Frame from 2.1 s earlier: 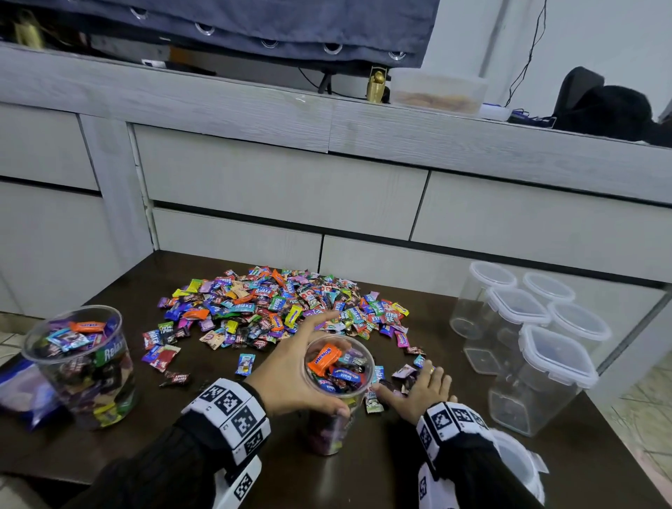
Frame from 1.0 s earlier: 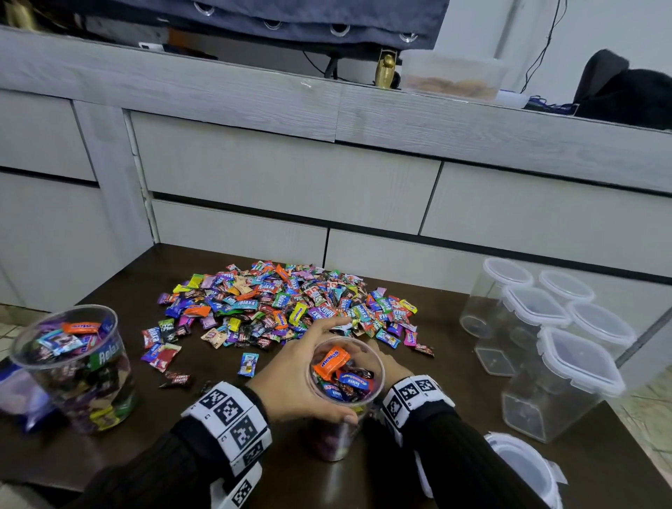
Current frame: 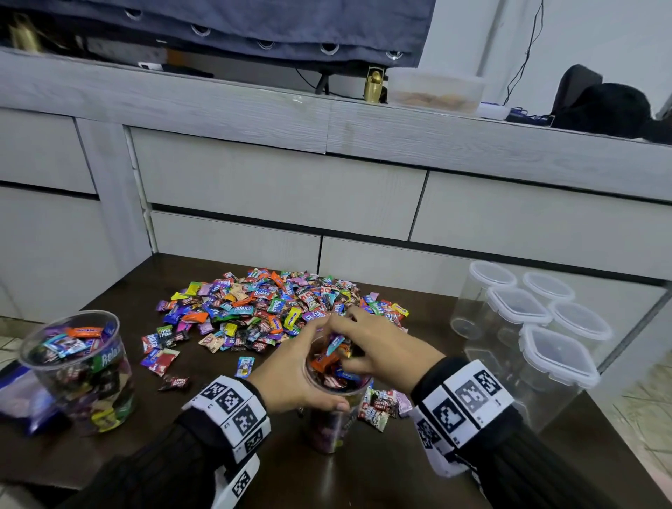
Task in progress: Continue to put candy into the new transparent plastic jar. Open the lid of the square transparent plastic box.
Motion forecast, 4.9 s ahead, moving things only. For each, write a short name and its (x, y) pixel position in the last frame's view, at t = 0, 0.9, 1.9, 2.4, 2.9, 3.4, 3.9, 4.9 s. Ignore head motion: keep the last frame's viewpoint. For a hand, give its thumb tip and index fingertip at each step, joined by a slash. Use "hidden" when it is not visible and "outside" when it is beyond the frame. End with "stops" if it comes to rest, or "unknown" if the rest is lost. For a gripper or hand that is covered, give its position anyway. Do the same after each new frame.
round clear plastic jar of candy: (332, 399) (333, 400) (334, 399) (242, 425) (143, 435) (104, 420) (101, 388) (94, 380)
small handful of wrapped candies: (338, 345) (342, 349) (336, 372) (245, 394) (156, 393) (116, 375) (108, 343) (85, 349)
left hand: (350, 405)/(342, 319) (346, 404)/(343, 325) (349, 409)/(347, 327) (250, 426)/(283, 353) (193, 409)/(174, 347) (146, 403)/(141, 344) (137, 373)/(133, 319) (347, 457)/(348, 400)
right hand: (334, 359)/(319, 331) (332, 370)/(319, 339) (348, 361)/(342, 365) (359, 374)/(359, 371) (342, 373)/(342, 369) (345, 378)/(345, 374) (353, 397)/(349, 385) (512, 365)/(550, 333)

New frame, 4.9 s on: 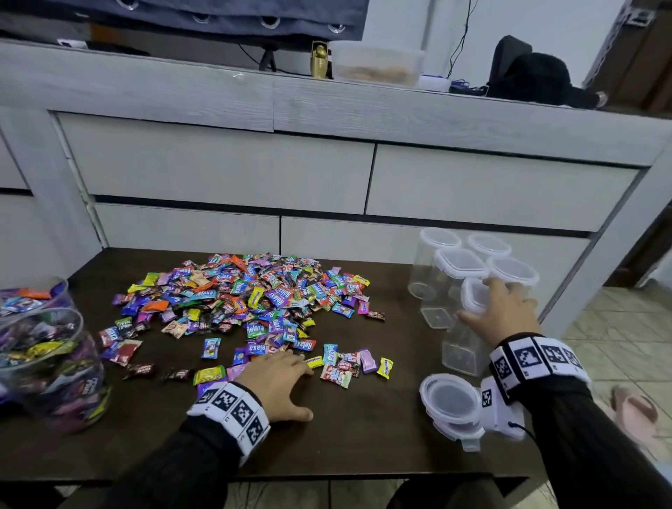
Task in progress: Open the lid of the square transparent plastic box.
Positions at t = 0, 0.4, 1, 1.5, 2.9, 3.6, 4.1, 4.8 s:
square clear plastic box: (472, 334) (419, 311) (305, 378) (309, 382) (309, 387) (310, 373) stops
square clip-lock lid: (485, 297) (427, 271) (303, 341) (309, 344) (311, 348) (308, 335) stops
left hand: (315, 414)/(314, 366) (313, 413)/(314, 364) (297, 412)/(301, 319) (320, 397)/(313, 331) (304, 403)/(296, 331) (318, 385)/(319, 338) (323, 385)/(320, 332) (326, 391)/(309, 320)
right hand: (457, 315)/(488, 284) (407, 296)/(423, 259) (295, 382)/(291, 317) (308, 293)/(320, 320) (292, 288)/(310, 310) (319, 291)/(327, 315) (324, 286)/(333, 330) (308, 325)/(335, 321)

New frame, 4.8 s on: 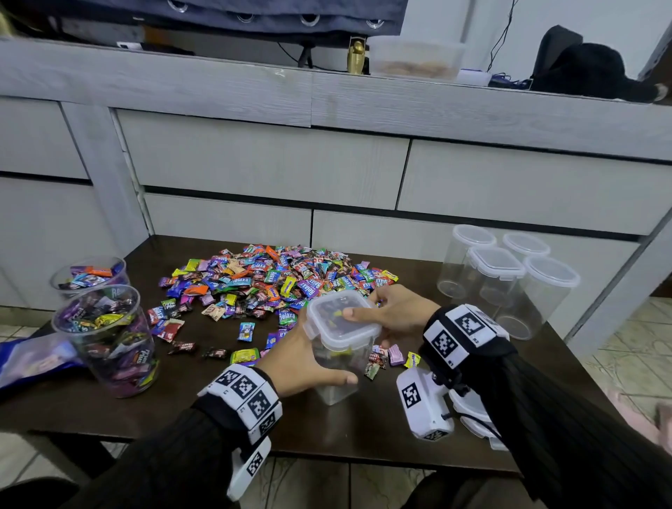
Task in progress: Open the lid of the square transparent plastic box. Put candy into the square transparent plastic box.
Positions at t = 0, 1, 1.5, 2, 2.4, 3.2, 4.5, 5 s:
square clip-lock lid: (342, 318) (352, 323) (337, 319) (466, 300) (548, 387) (559, 405) stops
left hand: (356, 377)/(341, 310) (357, 368)/(353, 317) (353, 370)/(351, 313) (351, 380)/(345, 324) (347, 380)/(344, 325) (268, 341)/(211, 306) (303, 353)/(290, 292) (309, 345)/(301, 295)
right hand: (340, 314)/(366, 312) (366, 278)/(367, 307) (311, 334)/(332, 298) (445, 303)/(467, 286) (522, 383)/(554, 371) (371, 366)/(392, 326) (304, 350)/(291, 303) (311, 347)/(299, 312)

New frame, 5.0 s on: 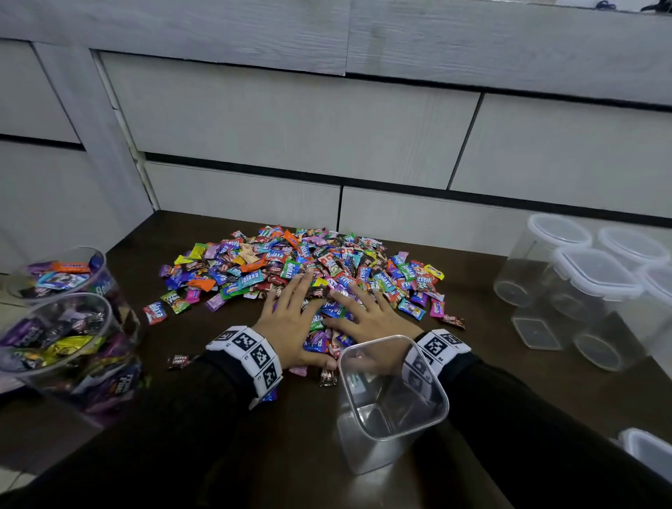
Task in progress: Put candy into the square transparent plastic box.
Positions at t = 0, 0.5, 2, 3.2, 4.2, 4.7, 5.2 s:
handful of candies with pink and yellow wrappers: hidden (296, 314) (372, 245) (397, 352) (412, 374) (405, 370) (378, 461)
handful of candies with blue and green wrappers: hidden (368, 314) (432, 314) (462, 280) (463, 280) (466, 283) (464, 287)
left hand: (334, 362)/(325, 294) (323, 332)/(322, 301) (401, 241)/(399, 239) (422, 362)/(422, 362) (440, 386)/(418, 384) (443, 388)/(446, 380) (451, 345)/(448, 354)
right hand: (336, 364)/(323, 317) (345, 347)/(341, 315) (416, 325)/(421, 298) (444, 283)/(462, 271) (449, 282)/(464, 271) (451, 288)/(468, 279) (447, 290)/(464, 280)

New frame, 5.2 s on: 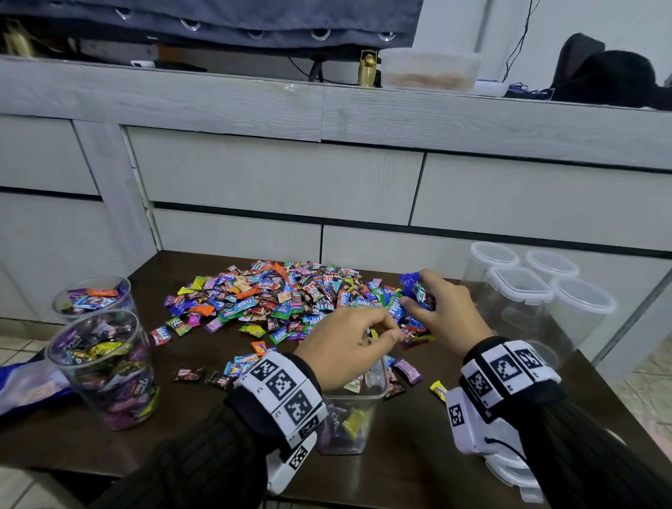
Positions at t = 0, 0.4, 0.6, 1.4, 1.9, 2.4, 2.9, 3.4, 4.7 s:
handful of candies with blue and green wrappers: (412, 294) (414, 295) (415, 294) (356, 302) (342, 340) (342, 365) (343, 425) (341, 427) (344, 421)
left hand: (398, 331)/(397, 340) (401, 342)/(399, 349) (397, 332)/(403, 344) (351, 421)/(332, 304) (358, 399)/(348, 315) (359, 396)/(355, 327) (352, 401)/(347, 321) (350, 400)/(348, 328) (315, 383)/(268, 338)
right hand: (400, 298)/(411, 289) (401, 300)/(411, 290) (404, 297)/(416, 290) (346, 305)/(362, 298) (333, 343)/(338, 329) (336, 367)/(327, 351) (327, 304)/(331, 314) (324, 308)/(316, 326) (359, 378)/(374, 338)

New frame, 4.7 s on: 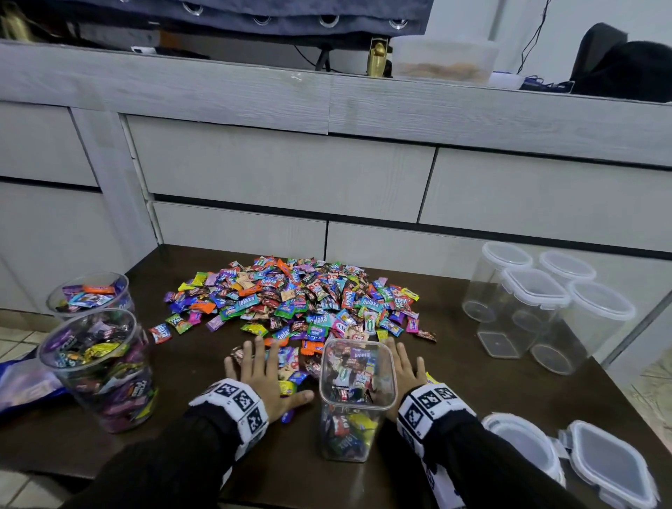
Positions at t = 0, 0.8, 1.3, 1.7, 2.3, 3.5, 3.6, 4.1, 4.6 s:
handful of candies with blue and purple wrappers: hidden (308, 331) (307, 331) (304, 329) (329, 261) (372, 330) (372, 336) (373, 365) (366, 367)
small handful of mixed wrapped candies: hidden (357, 323) (370, 328) (382, 332) (405, 315) (420, 310) stops
left hand: (319, 386)/(270, 338) (326, 361)/(322, 320) (311, 343)/(313, 320) (314, 336)/(306, 326) (337, 257)/(329, 262) (386, 331)/(386, 328) (388, 336)/(390, 331) (382, 366)/(389, 365) (384, 376)/(398, 350)
right hand: (364, 381)/(380, 339) (334, 365)/(331, 327) (356, 337)/(359, 325) (373, 335)/(373, 336) (391, 315)/(390, 319) (398, 309)/(406, 314) stops

